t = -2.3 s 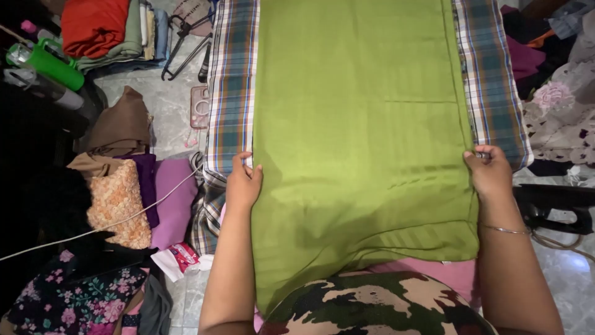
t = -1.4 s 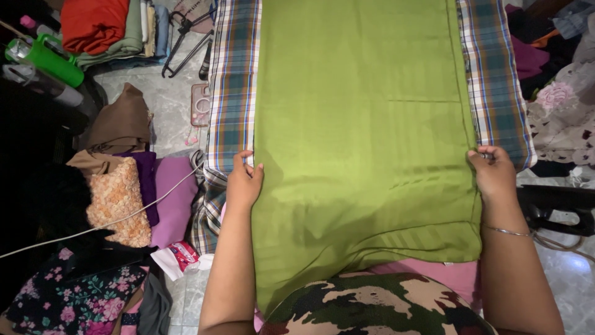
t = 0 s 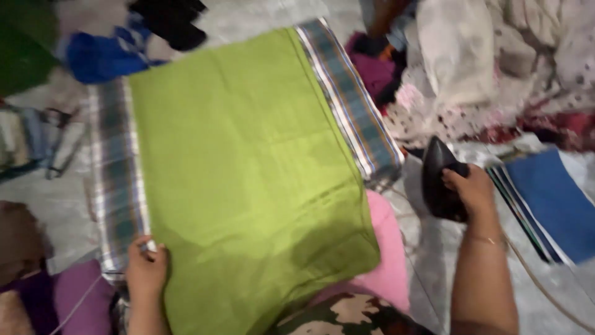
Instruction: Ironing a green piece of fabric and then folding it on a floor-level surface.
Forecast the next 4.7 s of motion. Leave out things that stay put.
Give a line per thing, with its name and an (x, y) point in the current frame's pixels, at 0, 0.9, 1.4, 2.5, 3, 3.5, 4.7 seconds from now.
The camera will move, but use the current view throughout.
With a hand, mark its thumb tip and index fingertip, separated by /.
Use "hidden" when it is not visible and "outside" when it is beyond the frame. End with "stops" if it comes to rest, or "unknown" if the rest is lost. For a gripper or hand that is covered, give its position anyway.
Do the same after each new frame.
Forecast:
black clothes iron: (443, 181) (333, 133) (309, 78) (326, 145) (300, 92) (299, 96) (293, 119)
left hand: (161, 246)/(148, 240) (218, 190)/(202, 173) (220, 197)/(202, 177) (220, 191)/(204, 171) stops
right hand: (445, 172)/(450, 176) (319, 112)/(334, 104) (297, 55)/(312, 48) (311, 122)/(329, 112) (285, 70)/(302, 56) (284, 76)/(299, 65) (278, 99)/(293, 86)

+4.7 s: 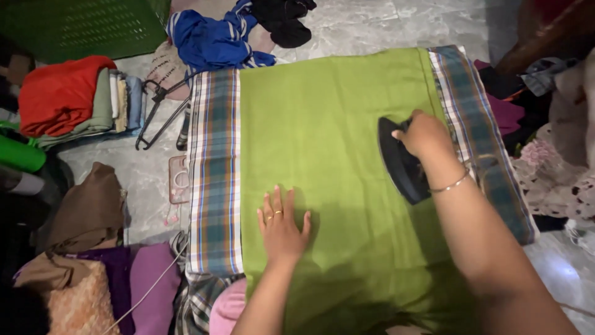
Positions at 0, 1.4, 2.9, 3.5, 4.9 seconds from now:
black clothes iron: (404, 158) (401, 218) (365, 119) (383, 205) (354, 111)
left hand: (307, 216)/(291, 192) (299, 219)/(289, 197) (306, 207)/(284, 183) (306, 202)/(288, 181) (326, 216)/(291, 177)
right hand: (396, 133)/(414, 122) (386, 196)/(403, 183) (352, 93)/(369, 91) (368, 184)/(382, 170) (341, 86)/(362, 70)

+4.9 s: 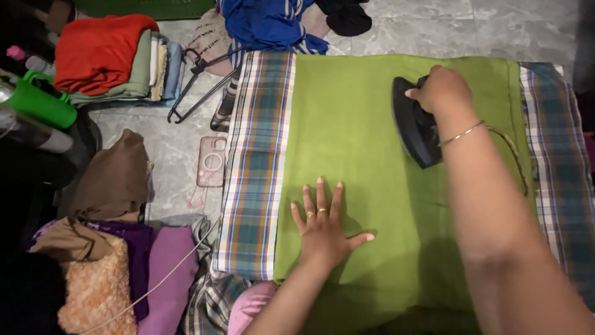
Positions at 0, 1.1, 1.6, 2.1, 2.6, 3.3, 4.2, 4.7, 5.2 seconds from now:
black clothes iron: (416, 121) (404, 231) (391, 147) (391, 131) (379, 243) (364, 175) (359, 168) (358, 248) (341, 157)
left hand: (374, 237)/(338, 185) (367, 237)/(333, 187) (364, 254)/(333, 191) (362, 258)/(331, 191) (345, 245)/(304, 195) (348, 236)/(305, 186) (346, 244)/(301, 189) (330, 258)/(279, 200) (326, 256)/(288, 193)
right hand: (409, 91)/(436, 76) (388, 207)/(413, 186) (376, 121)/(406, 102) (375, 107)/(403, 87) (361, 222)/(380, 196) (347, 154)/(373, 133) (339, 149)/(364, 132) (339, 234)/(359, 210) (323, 137)/(347, 114)

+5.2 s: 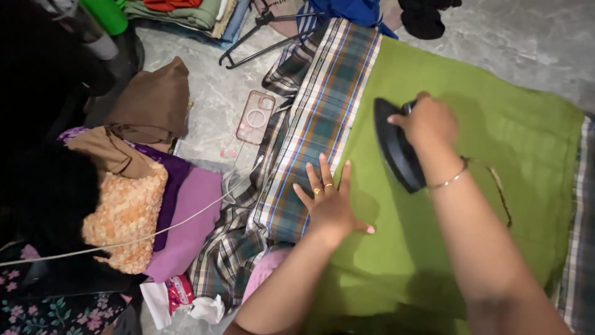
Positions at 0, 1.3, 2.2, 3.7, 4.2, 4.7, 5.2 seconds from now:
black clothes iron: (400, 144) (386, 226) (393, 131) (426, 153) (445, 97) (460, 142) (484, 125)
left hand: (369, 232)/(345, 163) (362, 233)/(326, 164) (391, 191)/(375, 151) (393, 189)/(372, 153) (391, 185)/(374, 145) (390, 188)/(373, 150) (388, 189)/(374, 148)
right hand: (390, 121)/(419, 105) (374, 209)/(393, 188) (385, 105)/(409, 88) (413, 131)/(436, 120) (440, 70)/(468, 59) (451, 116)/(474, 111) (480, 96)/(504, 90)

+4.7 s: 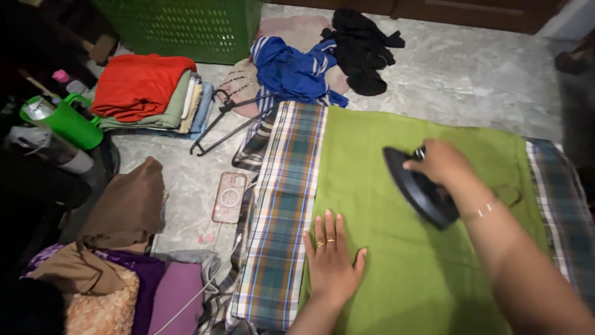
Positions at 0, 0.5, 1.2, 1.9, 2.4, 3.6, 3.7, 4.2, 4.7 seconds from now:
black clothes iron: (421, 186) (436, 168) (471, 218) (473, 172) (507, 203) outside outside outside outside
left hand: (365, 247)/(337, 215) (363, 248)/(338, 213) (362, 249)/(340, 215) (356, 248)/(337, 213) (353, 250)/(333, 215) (338, 259)/(324, 229) (336, 267)/(320, 236) (341, 274)/(320, 240) (342, 276)/(322, 241)
right hand: (405, 165)/(425, 156) (425, 144)/(444, 134) (458, 194)/(481, 176) (468, 148)/(489, 142) (504, 178)/(528, 168) outside outside outside outside

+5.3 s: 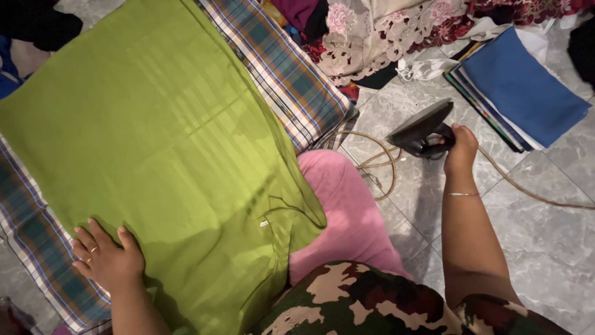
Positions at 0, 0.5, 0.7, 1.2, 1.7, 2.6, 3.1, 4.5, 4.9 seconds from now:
green fabric: (165, 160) (165, 160) (165, 160) (165, 160) (165, 160) (184, 192) (210, 202) (216, 178) (216, 178)
black clothes iron: (424, 131) (399, 119) (391, 112) (390, 110) (396, 109) stops
left hand: (120, 229)/(89, 221) (121, 231)/(91, 222) (121, 231)/(92, 223) (120, 231)/(90, 223) (120, 236)/(86, 239) (58, 288)/(76, 292) outside/(154, 329) (162, 226)/(133, 212) (161, 227)/(131, 213)
right hand: (454, 124)/(451, 136) (429, 109)/(422, 113) (419, 105)/(418, 113) (422, 106)/(415, 108) (357, 89)/(358, 82) (294, 83)/(298, 76) (357, 149)/(360, 152) (252, 155)/(214, 147) (246, 153)/(230, 153)

